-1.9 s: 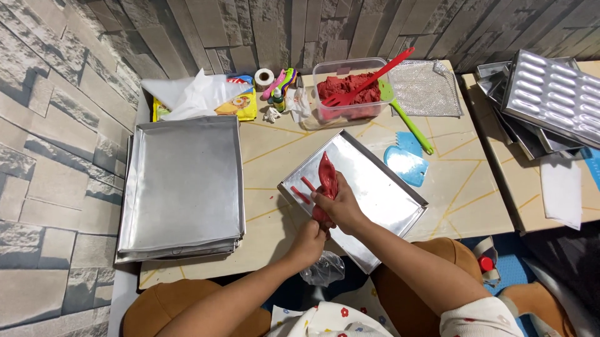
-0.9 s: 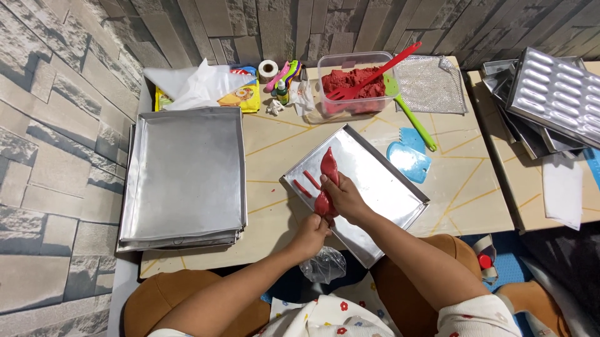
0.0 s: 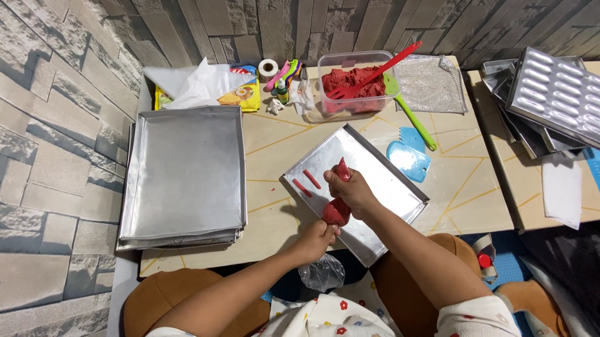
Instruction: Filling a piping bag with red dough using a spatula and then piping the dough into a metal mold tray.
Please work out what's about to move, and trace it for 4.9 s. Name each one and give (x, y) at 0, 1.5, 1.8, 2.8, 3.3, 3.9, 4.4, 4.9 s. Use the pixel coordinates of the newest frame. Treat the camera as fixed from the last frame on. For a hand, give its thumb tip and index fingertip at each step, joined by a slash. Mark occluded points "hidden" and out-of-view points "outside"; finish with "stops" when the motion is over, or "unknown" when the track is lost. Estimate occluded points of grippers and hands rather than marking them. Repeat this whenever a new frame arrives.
piping bag with red dough: (337, 211) (337, 208) (337, 208) (344, 201) (345, 199) (341, 200) stops
left hand: (337, 224)/(337, 244) (336, 222)/(340, 241) (335, 222)/(341, 239) (340, 227)/(342, 229) (340, 225)/(339, 216) stops
right hand: (324, 172)/(330, 181) (331, 166)/(329, 177) (335, 164)/(330, 181) (334, 166)/(334, 170) (329, 168)/(333, 171) (322, 168)/(329, 174) stops

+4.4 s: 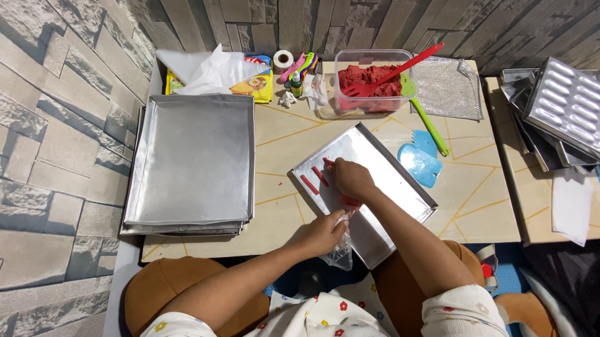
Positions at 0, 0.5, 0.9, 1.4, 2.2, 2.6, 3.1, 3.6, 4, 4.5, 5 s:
piping bag with red dough: (349, 200) (349, 202) (350, 206) (351, 209) (354, 215) (356, 217) (358, 220) (362, 221) (350, 196) (335, 192) (340, 198)
left hand: (350, 223)/(348, 214) (349, 226)/(349, 217) (350, 229)/(349, 219) (350, 233)/(351, 223) (354, 238)/(354, 228) (355, 241)/(355, 230) (355, 243)/(356, 233) (356, 243)/(356, 234) (351, 232)/(345, 217) (332, 201)/(332, 209) (335, 201)/(338, 208)
right hand: (331, 166)/(337, 173) (333, 168)/(338, 174) (335, 170)/(339, 176) (338, 174)/(340, 178) (343, 179)/(344, 184) (344, 181)/(346, 187) (346, 184)/(348, 189) (348, 189)/(352, 192) (357, 156)/(344, 163) (323, 189)/(333, 155) (328, 195)/(324, 171)

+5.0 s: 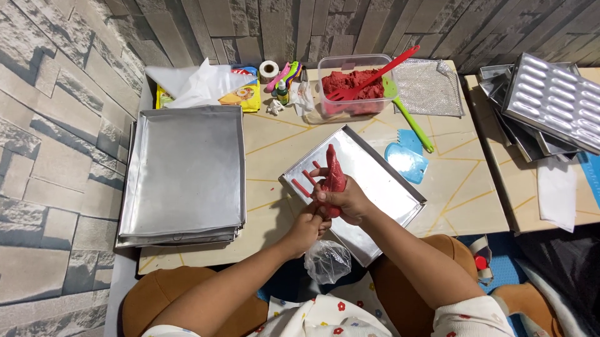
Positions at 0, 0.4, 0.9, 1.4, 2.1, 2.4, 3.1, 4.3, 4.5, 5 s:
piping bag with red dough: (331, 198) (331, 205) (335, 205) (334, 209) (332, 208) (339, 203) (368, 188) (359, 196) stops
left hand: (327, 202)/(330, 209) (325, 209)/(325, 216) (328, 209)/(332, 217) (330, 210)/(332, 220) (330, 211)/(332, 220) (328, 212)/(333, 215) (369, 204)/(367, 205) (357, 212)/(360, 211) (357, 212)/(359, 210) (362, 210)/(366, 210)
right hand: (318, 196)/(314, 173) (316, 177)/(316, 187) (325, 174)/(328, 166) (322, 170)/(328, 168) (331, 165)/(327, 173) (341, 161)/(335, 164) (349, 148)/(349, 156) (336, 157)/(341, 163) stops

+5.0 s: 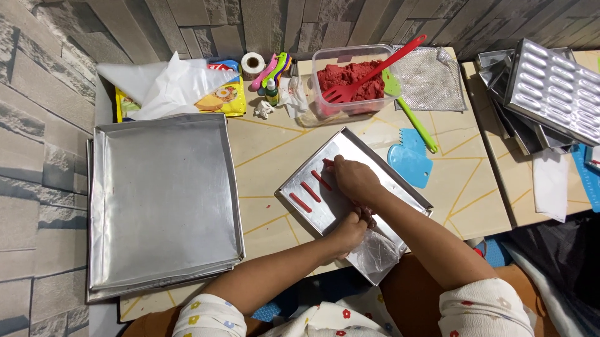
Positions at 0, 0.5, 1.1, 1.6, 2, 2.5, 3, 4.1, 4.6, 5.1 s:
piping bag with red dough: (364, 211) (364, 211) (367, 215) (369, 217) (373, 222) (376, 225) (379, 226) (327, 216) (329, 215) (336, 221)
left hand: (365, 221)/(370, 220) (366, 222)/(370, 219) (367, 223)/(369, 223) (368, 225)/(370, 228) (372, 231)/(372, 236) (381, 231)/(380, 235) (383, 239)/(384, 249) (323, 228)/(328, 246) (322, 225)/(330, 245) (348, 251)/(329, 250)
right hand: (336, 168)/(339, 173) (339, 170)/(340, 173) (337, 172)/(342, 175) (339, 174)/(345, 179) (344, 178)/(349, 183) (350, 183)/(353, 187) (354, 189)/(358, 193) (310, 231)/(302, 205) (308, 211)/(308, 211) (318, 204)/(320, 202)

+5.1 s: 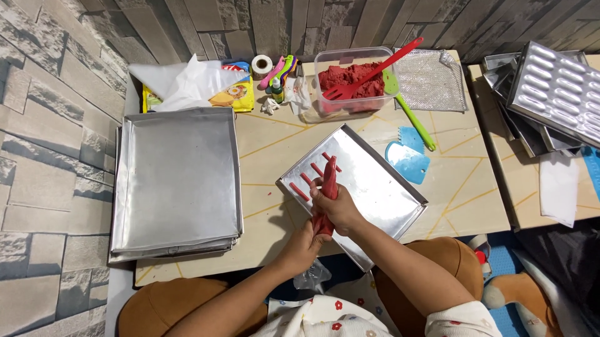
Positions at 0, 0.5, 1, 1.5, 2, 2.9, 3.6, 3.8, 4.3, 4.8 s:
piping bag with red dough: (325, 208) (324, 212) (325, 213) (328, 212) (317, 212) (356, 206) (352, 191) (351, 191) (351, 194) (355, 198)
small metal baking tray: (352, 196) (352, 196) (352, 196) (352, 196) (341, 203) stops
left hand: (335, 235)/(320, 235) (327, 226)/(319, 230) (329, 225)/(321, 226) (325, 231)/(320, 228) (314, 236)/(308, 231) (344, 233)/(344, 228) (341, 216)/(341, 204) (341, 216)/(341, 204) (344, 217)/(343, 205) (348, 221)/(346, 210)
right hand: (309, 190)/(311, 189) (313, 184)/(316, 179) (319, 177)/(319, 184) (324, 173)/(323, 180) (312, 192)/(314, 186) (335, 163)/(341, 171) (327, 159)/(337, 162) (324, 160)/(336, 162) (325, 161)/(336, 165) (328, 163)/(339, 168)

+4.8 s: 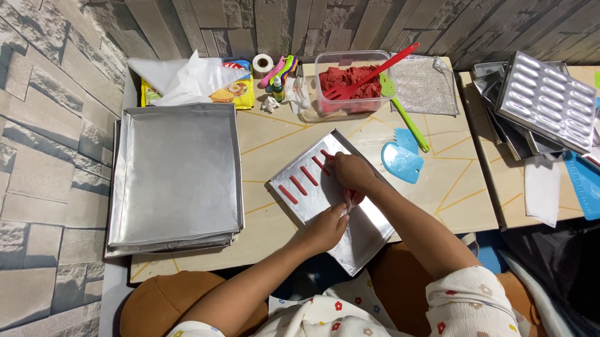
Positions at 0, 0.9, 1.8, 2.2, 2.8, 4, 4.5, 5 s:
piping bag with red dough: (353, 196) (359, 203) (364, 207) (365, 209) (348, 197) (326, 189) stops
left hand: (347, 218)/(345, 207) (353, 226)/(351, 215) (357, 232)/(355, 220) (358, 235)/(355, 223) (356, 221)/(346, 195) (323, 189)/(328, 194) stops
right hand: (328, 161)/(338, 166) (340, 168)/(343, 172) (342, 172)/(347, 177) (344, 175)/(348, 179) (342, 162)/(339, 161) (335, 169)/(317, 165) (326, 168)/(323, 179) (333, 166)/(329, 176)

